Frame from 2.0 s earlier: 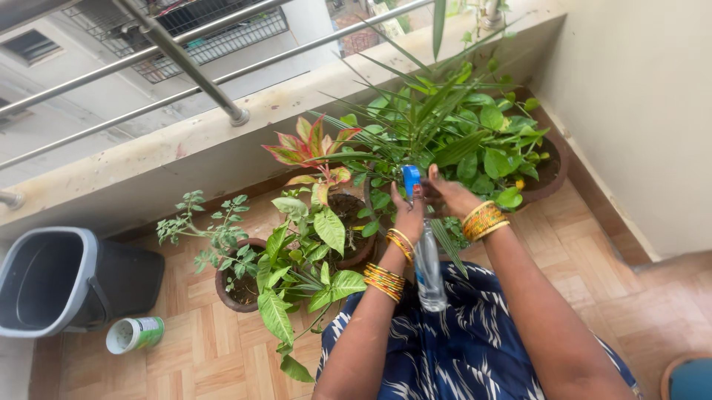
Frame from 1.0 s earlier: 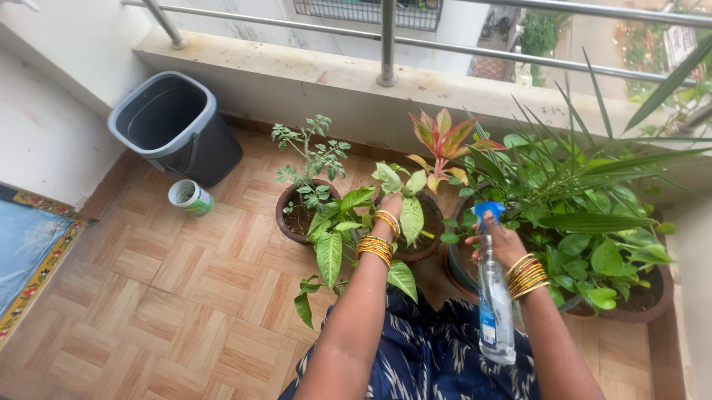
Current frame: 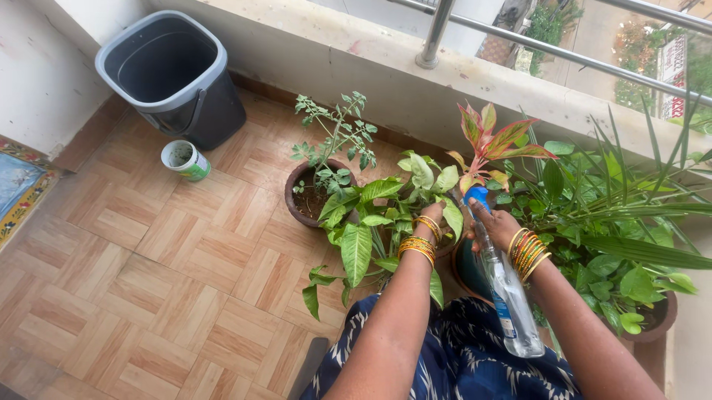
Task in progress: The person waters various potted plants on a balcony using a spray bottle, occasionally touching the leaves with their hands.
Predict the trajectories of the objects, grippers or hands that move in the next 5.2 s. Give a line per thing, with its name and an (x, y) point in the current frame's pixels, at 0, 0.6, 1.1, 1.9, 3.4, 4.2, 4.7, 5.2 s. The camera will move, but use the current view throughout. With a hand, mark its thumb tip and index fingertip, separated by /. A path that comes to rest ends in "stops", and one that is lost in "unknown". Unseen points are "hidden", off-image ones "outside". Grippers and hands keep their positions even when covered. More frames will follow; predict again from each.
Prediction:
clear spray bottle with blue nozzle: (503, 283) (511, 288) (498, 288) (494, 279) (473, 302) (482, 298) (481, 297) (487, 300)
left hand: (445, 199)/(446, 205) (451, 200)/(453, 203) (439, 206)/(444, 209) (458, 321)/(452, 320) (413, 217)/(414, 220) (417, 231)/(401, 221) stops
right hand: (472, 201)/(473, 228) (474, 206)/(478, 232) (473, 207)/(467, 231) (485, 199)/(478, 216) (443, 223)/(441, 246) (462, 218)/(458, 243) (465, 216)/(456, 239) (464, 220)/(461, 247)

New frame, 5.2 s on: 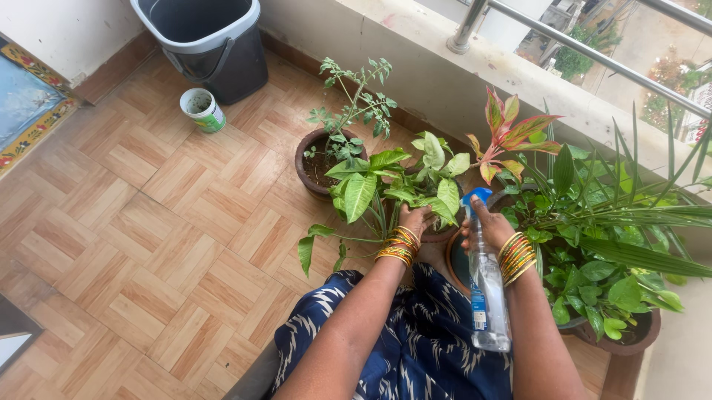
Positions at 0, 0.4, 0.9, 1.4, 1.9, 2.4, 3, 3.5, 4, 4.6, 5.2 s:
clear spray bottle with blue nozzle: (484, 278) (472, 278) (485, 279) (478, 271) (472, 274) (483, 269) (488, 236) (478, 227) (474, 221) (470, 228) (478, 231)
left hand: (428, 207)/(412, 200) (431, 206)/(416, 200) (421, 206)/(416, 200) (423, 205)/(417, 199) (429, 204)/(422, 199) (422, 201)/(420, 201) (408, 192)/(393, 207) (419, 171)/(410, 183) (438, 143)/(426, 138) (449, 162)/(447, 158) (454, 169)/(452, 162)
right hand: (475, 198)/(467, 226) (464, 196)/(454, 222) (478, 198)/(467, 225) (479, 192)/(465, 218) (463, 195)/(454, 220) (487, 187)/(473, 215) (508, 164)/(487, 184) (492, 154)/(471, 175) (492, 146)/(475, 171) (478, 154)/(464, 180) (487, 157)/(473, 183)

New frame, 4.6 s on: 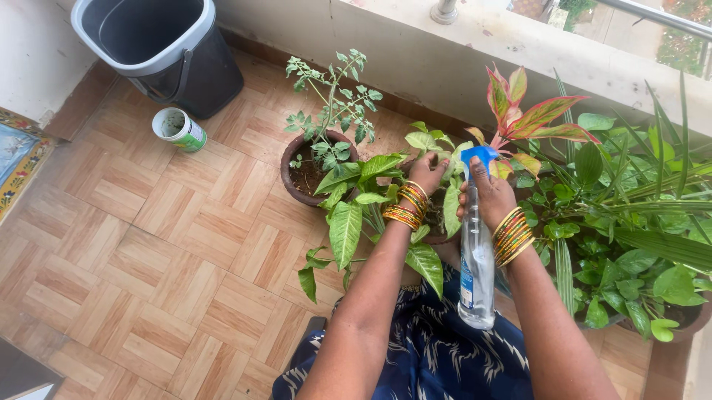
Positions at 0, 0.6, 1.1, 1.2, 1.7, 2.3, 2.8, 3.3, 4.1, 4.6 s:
clear spray bottle with blue nozzle: (476, 247) (487, 247) (500, 243) (499, 241) (487, 242) (484, 245) (487, 248) (491, 248) (489, 246) (487, 244)
left hand: (448, 161)/(445, 155) (454, 170)/(451, 160) (417, 149)/(423, 156) (417, 151)/(412, 152) (436, 150)/(427, 150) (441, 158)/(435, 160) (440, 160)/(435, 166) (433, 150)/(421, 162) (449, 185)/(441, 139) (448, 186)/(441, 154)
right hand: (478, 160)/(465, 190) (488, 161)/(475, 190) (521, 156)/(501, 184) (522, 156)/(500, 184) (502, 155)/(480, 183) (486, 161)/(469, 186) (490, 162)/(476, 190) (497, 160)/(483, 190) (503, 158)/(481, 185) (501, 159)/(479, 183)

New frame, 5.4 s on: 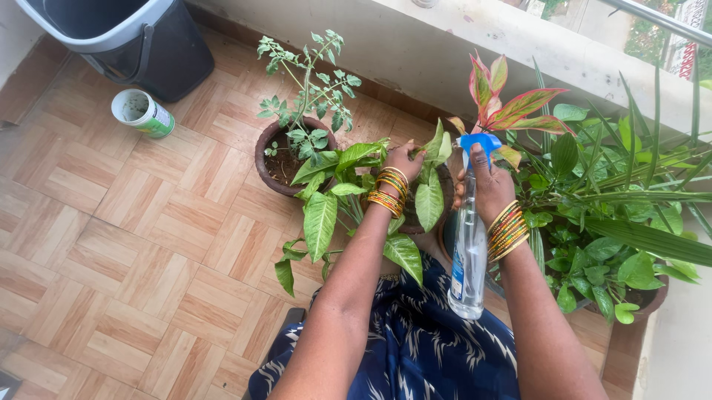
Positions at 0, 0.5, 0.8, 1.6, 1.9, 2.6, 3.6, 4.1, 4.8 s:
clear spray bottle with blue nozzle: (471, 236) (474, 237) (472, 234) (472, 239) (473, 241) (459, 239) (454, 237) (506, 262) (519, 302)
left hand: (425, 154)/(416, 147) (416, 151)/(407, 144) (427, 151)/(415, 152) (419, 158)/(410, 140) (420, 161)/(411, 142) (392, 131)/(392, 128) (367, 149)/(355, 156) (422, 311)/(440, 270) (412, 363)/(426, 340)
right hand: (480, 147)/(463, 178) (485, 145)/(466, 176) (487, 144)/(468, 175) (472, 150)/(456, 179) (472, 154)/(458, 184) (452, 153)/(442, 184) (461, 156)/(445, 173) (532, 201)/(519, 186) (555, 249)/(534, 225)

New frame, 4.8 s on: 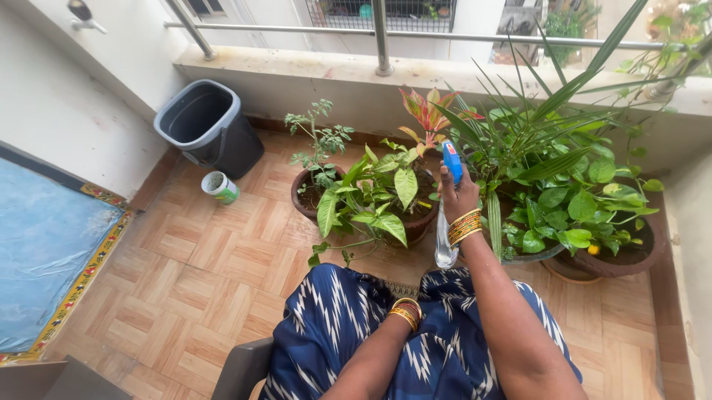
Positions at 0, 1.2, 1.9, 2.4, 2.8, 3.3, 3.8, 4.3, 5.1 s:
clear spray bottle with blue nozzle: (445, 217) (385, 222) (392, 196) (409, 203) (407, 214) (399, 220) (408, 225) (405, 225) (392, 221)
left hand: (421, 330)/(433, 312) (349, 265)/(355, 256) (311, 184)/(324, 194) (357, 176)/(354, 172) (367, 176)/(363, 169) (365, 182)/(358, 179) (360, 180)/(353, 176) (362, 182)/(354, 177) (373, 182)/(368, 177)
right hand: (443, 168)/(442, 166) (393, 170)/(389, 163) (387, 147)/(382, 152) (388, 156)/(387, 167) (374, 166)/(385, 185) (373, 169)/(378, 189) (381, 168)/(390, 192) (385, 164)/(389, 189) (373, 164)/(374, 186)

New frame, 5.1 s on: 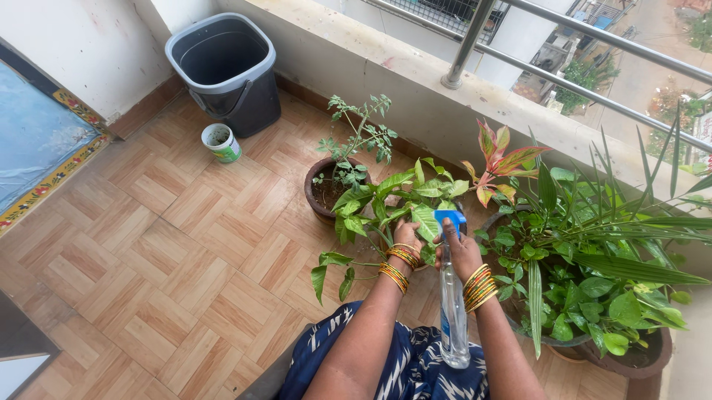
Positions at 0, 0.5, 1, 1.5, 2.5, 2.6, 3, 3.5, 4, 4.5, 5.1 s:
clear spray bottle with blue nozzle: (452, 298) (459, 307) (464, 307) (460, 304) (450, 294) (457, 295) (466, 293) (468, 307) (461, 305) (455, 302) (462, 300)
left hand: (418, 221)/(410, 209) (409, 214)/(402, 205) (404, 211)/(399, 204) (404, 212)/(398, 205) (302, 261)/(324, 256) (297, 266)/(319, 260) (291, 248)/(315, 239) (382, 215)/(404, 214) (386, 205)/(409, 202) (398, 207)/(417, 206) (392, 207)/(413, 209)
right hand: (449, 222)/(437, 244) (443, 229)/(438, 255) (457, 225)/(449, 252) (457, 222)/(449, 249) (448, 224)/(434, 239) (459, 223)/(444, 236) (477, 223)/(458, 234) (457, 233)/(439, 242) (450, 226)/(440, 247) (449, 224)/(440, 248) (455, 223)/(443, 246)

